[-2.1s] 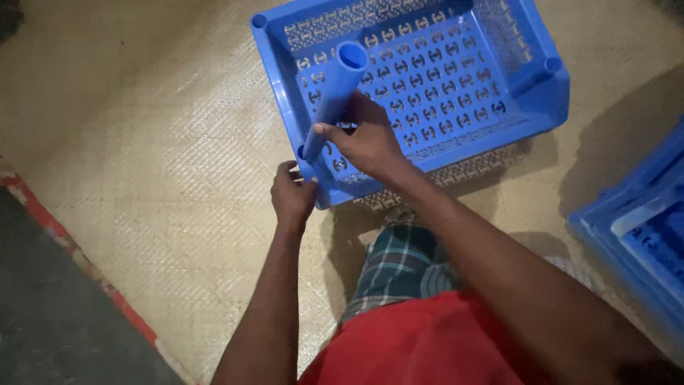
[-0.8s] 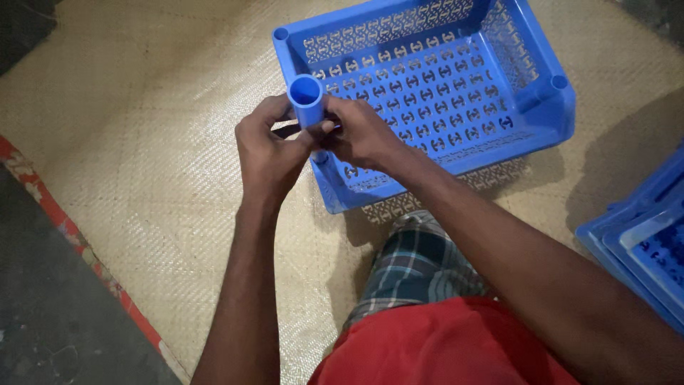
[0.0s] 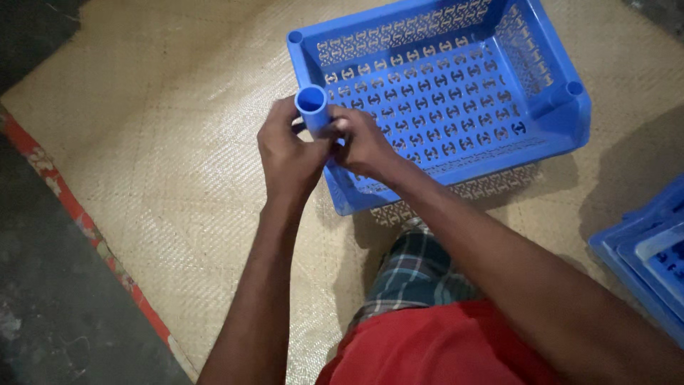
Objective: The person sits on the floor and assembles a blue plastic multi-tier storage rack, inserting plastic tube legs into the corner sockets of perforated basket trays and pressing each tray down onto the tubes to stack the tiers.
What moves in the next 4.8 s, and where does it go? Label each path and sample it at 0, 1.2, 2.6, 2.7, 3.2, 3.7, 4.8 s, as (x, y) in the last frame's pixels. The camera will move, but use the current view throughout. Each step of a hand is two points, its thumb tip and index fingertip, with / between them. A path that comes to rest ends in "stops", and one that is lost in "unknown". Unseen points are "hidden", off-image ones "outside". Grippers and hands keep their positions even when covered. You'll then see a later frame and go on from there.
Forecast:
blue perforated basket tray: (438, 98) (438, 98) (438, 98) (438, 98) (438, 98) (438, 98) (273, 137)
blue plastic tube: (316, 120) (70, 133) stops
blue plastic tube: hidden hidden outside outside outside (598, 152) (397, 217)
left hand: (342, 121)/(316, 101) (337, 155)/(294, 141) (649, 255)/(682, 252) (653, 260)/(675, 253) outside (488, 158)/(485, 109) (363, 233)/(352, 215)
right hand: (327, 145)/(319, 127) (333, 161)/(333, 126) outside outside outside (574, 157)/(591, 132) (378, 201)/(381, 201)

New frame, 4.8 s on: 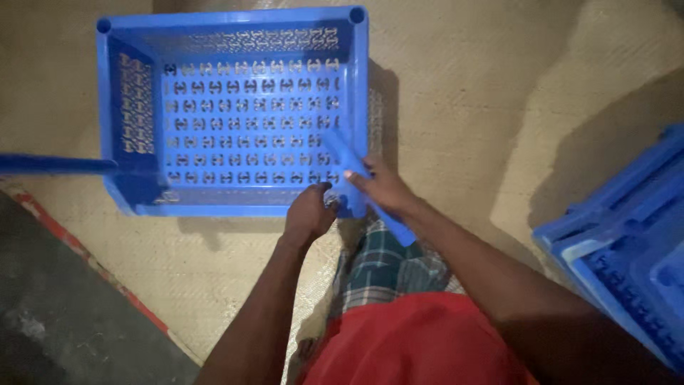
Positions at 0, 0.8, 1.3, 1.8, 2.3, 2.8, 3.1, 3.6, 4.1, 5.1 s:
blue perforated basket tray: (235, 115) (222, 125) stops
blue plastic tube: (369, 187) (307, 145) (311, 153) (316, 166) (274, 185) (289, 182) (291, 175) (326, 140) (346, 136) (354, 123)
left hand: (338, 203)/(327, 185) (314, 164)/(303, 155) (313, 176)/(300, 168) (315, 188)/(303, 173) (250, 200)/(241, 195) (259, 206)/(252, 201) (265, 199)/(258, 197) (342, 178)/(311, 162) (363, 161)/(345, 150) (375, 153)/(366, 131)
right hand: (349, 175)/(353, 170) (321, 177)/(314, 153) (326, 190)/(317, 161) (336, 201)/(327, 172) (346, 174)/(340, 181) (321, 171)/(316, 173) (324, 164)/(321, 165) (364, 154)/(363, 149) (354, 156)/(352, 140) (350, 159)/(350, 140)

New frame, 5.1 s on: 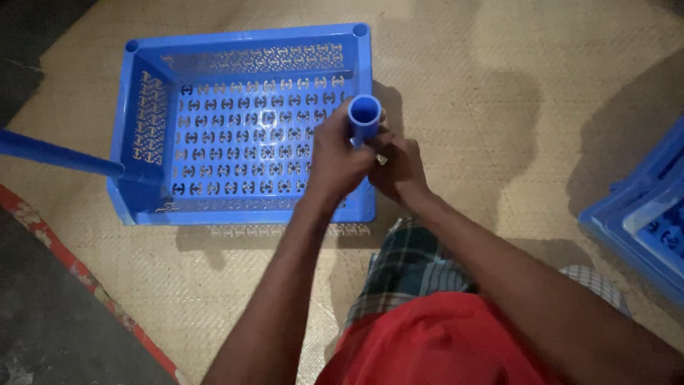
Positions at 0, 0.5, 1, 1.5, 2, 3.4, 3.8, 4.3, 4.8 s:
blue perforated basket tray: (244, 126) (246, 125) (319, 89) (316, 83) (305, 92) stops
blue plastic tube: (364, 120) (368, 117) (360, 135) (281, 151) (206, 228) stops
blue plastic tube: hidden hidden hidden hidden hidden outside outside (630, 59) (396, 83)
left hand: (388, 135)/(379, 114) (403, 122)/(385, 128) (401, 134)/(372, 143) (325, 157)/(303, 156) (408, 206)/(393, 203) (682, 216)/outside outside (595, 102)/(561, 93) (411, 112)/(388, 118)
right hand: (362, 159)/(361, 141) (370, 161)/(375, 157) (357, 179)/(355, 156) (303, 182)/(312, 174) (427, 162)/(433, 140) outside outside (612, 69)/(612, 71) (403, 96)/(402, 107)

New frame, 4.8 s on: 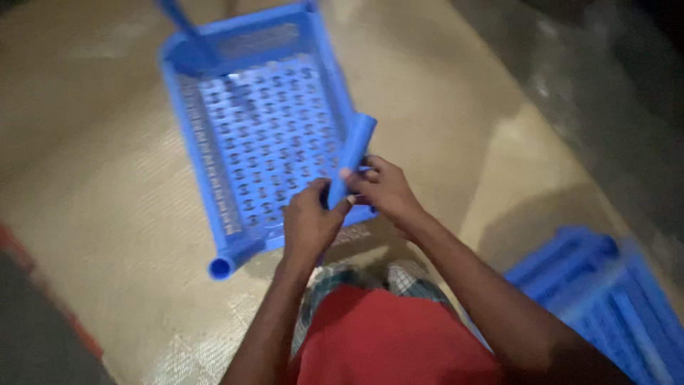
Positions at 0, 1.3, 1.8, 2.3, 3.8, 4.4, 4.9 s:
blue perforated basket tray: (265, 134) (265, 134) (265, 134) (265, 134) (265, 134) (246, 167) (238, 157)
blue plastic tube: (351, 160) (271, 286) (272, 292) (284, 284) (321, 296) (313, 310) (234, 373)
left hand: (353, 199)/(334, 192) (289, 240)/(250, 231) (293, 242)/(256, 233) (310, 249)/(279, 240) (348, 235)/(328, 246) (337, 238)/(315, 247) (260, 260)/(244, 270)
right hand: (353, 173)/(353, 175) (321, 209)/(315, 199) (311, 227)/(296, 213) (313, 251)/(294, 237) (316, 257)/(308, 233) (309, 254)/(304, 234) (305, 226)/(280, 202)

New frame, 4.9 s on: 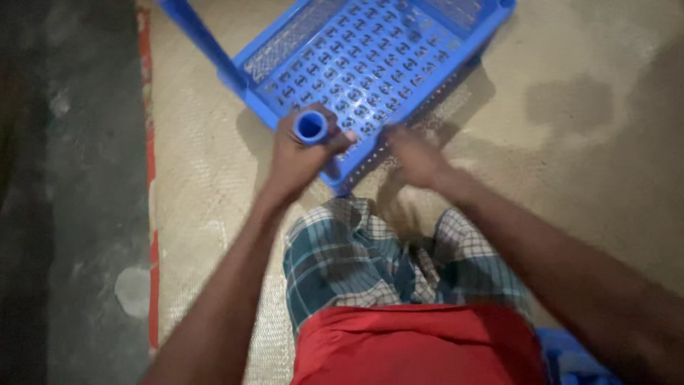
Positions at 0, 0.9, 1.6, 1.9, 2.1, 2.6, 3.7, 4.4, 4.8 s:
blue perforated basket tray: (369, 64) (353, 104) (344, 106) (334, 111) (515, 136) stops
blue plastic tube: (313, 130) (201, 182) stops
faded blue plastic tube: hidden hidden hidden hidden hidden outside outside (614, 132) (428, 75)
left hand: (352, 139)/(333, 138) (372, 184)/(371, 152) (355, 189)/(348, 159) (419, 194)/(420, 160) (465, 210)/(474, 181) outside outside (562, 188)/(533, 165) (439, 123)/(422, 106)
right hand: (391, 173)/(380, 135) (389, 162)/(382, 149) (424, 174)/(421, 151) (545, 222)/(553, 204) (663, 306)/(674, 292) outside outside (596, 139)/(580, 134) (481, 95)/(451, 99)

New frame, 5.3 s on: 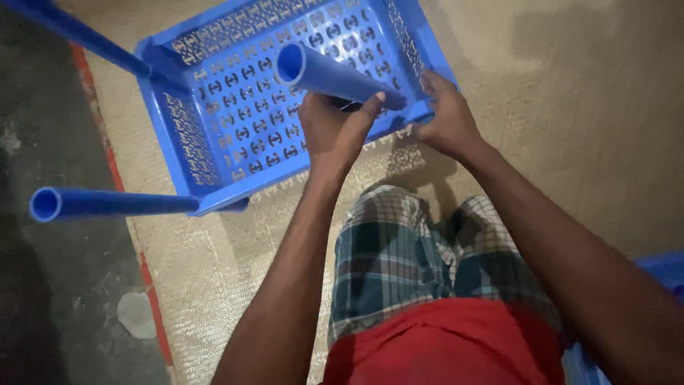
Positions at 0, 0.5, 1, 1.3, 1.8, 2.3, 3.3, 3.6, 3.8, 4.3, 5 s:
blue perforated basket tray: (283, 96) (285, 102) (287, 102) (290, 100) (298, 84) stops
faded blue plastic tube: (340, 80) (368, 82) (391, 76) (411, 66) (478, 54) (475, 40) (488, 26) stops
left hand: (379, 98)/(361, 88) (403, 97)/(388, 91) (428, 91)/(408, 86) (442, 95)/(422, 86) (506, 62)/(477, 35) (516, 35)/(487, 20) (515, 47)/(508, 24) (561, 10)/(507, 3) outside/(505, 17) (518, 26)/(511, 23) (514, 44)/(502, 43)
right hand: (414, 124)/(426, 69) (417, 119)/(458, 73) (429, 115)/(446, 88) (431, 106)/(438, 80) (435, 100)/(438, 78) (428, 102)/(439, 67) (436, 92)/(450, 81) (437, 104)/(450, 58) (443, 91)/(458, 60) (439, 93)/(451, 83) (442, 88)/(455, 87)

